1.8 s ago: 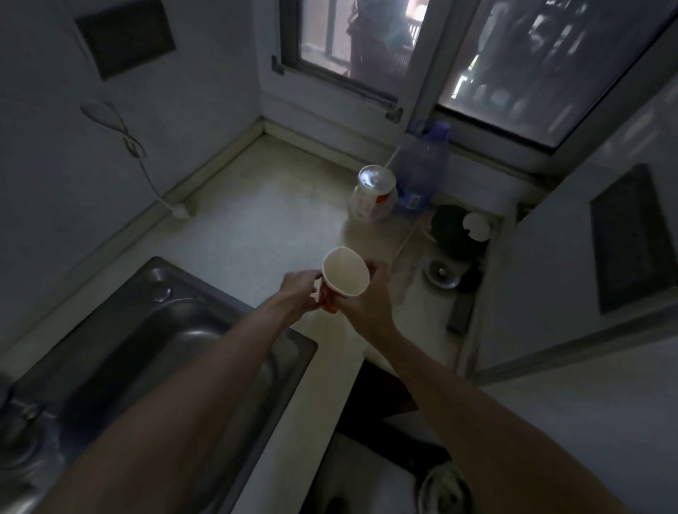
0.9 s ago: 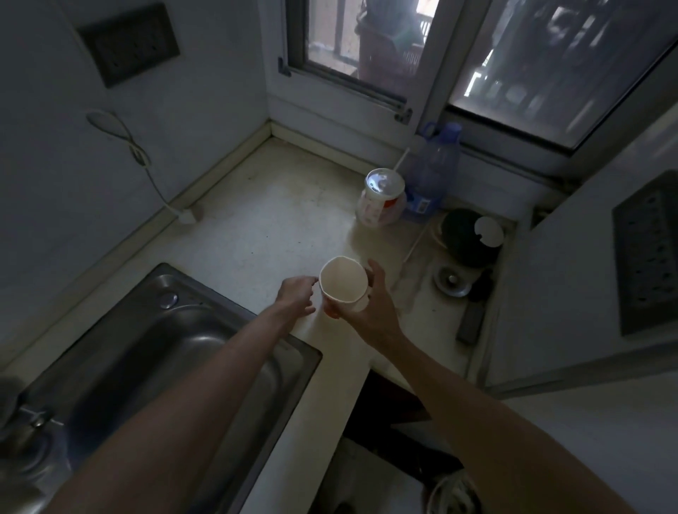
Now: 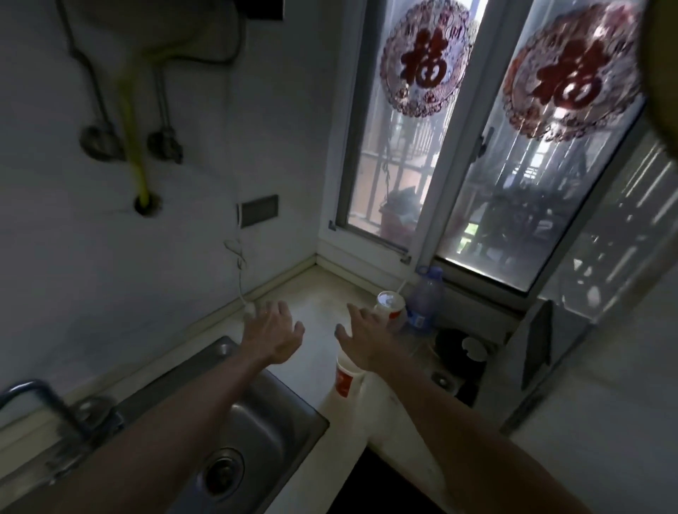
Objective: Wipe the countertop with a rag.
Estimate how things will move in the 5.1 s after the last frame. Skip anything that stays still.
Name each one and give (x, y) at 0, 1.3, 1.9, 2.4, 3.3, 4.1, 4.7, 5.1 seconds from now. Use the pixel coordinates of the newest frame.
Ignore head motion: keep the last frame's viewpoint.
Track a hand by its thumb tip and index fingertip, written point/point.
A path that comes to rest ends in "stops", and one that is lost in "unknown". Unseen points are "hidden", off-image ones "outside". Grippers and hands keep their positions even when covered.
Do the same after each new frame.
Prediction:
right hand: (336, 323)/(348, 305) outside unknown

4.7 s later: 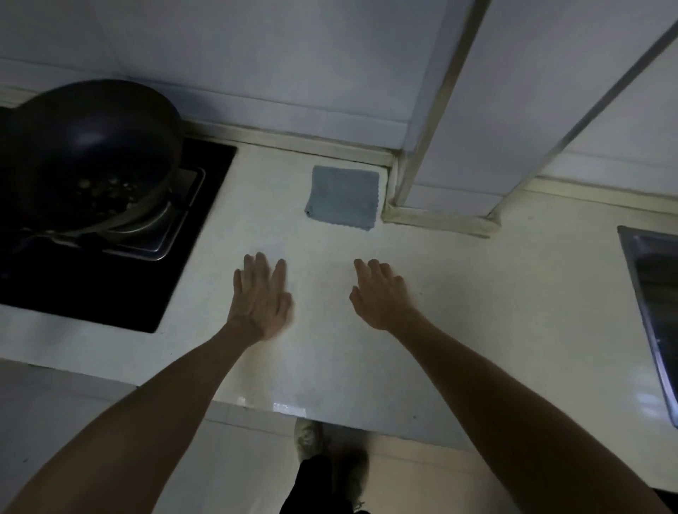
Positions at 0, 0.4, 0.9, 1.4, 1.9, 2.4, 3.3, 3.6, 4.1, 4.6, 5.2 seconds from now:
blue-gray square rag: (343, 197) (343, 197) (342, 193) (330, 230) (410, 309) (343, 267) (383, 270) (343, 306) (426, 298) (344, 236) (345, 199)
right hand: (353, 285)/(359, 263) (355, 255)/(356, 235) (317, 196)/(320, 171) (302, 241)/(303, 214) (376, 324)/(392, 284) (306, 277)/(319, 240) (345, 278)/(362, 241) (303, 322)/(314, 280) (388, 303)/(407, 268) (309, 246)/(320, 212) (312, 208)/(324, 177)

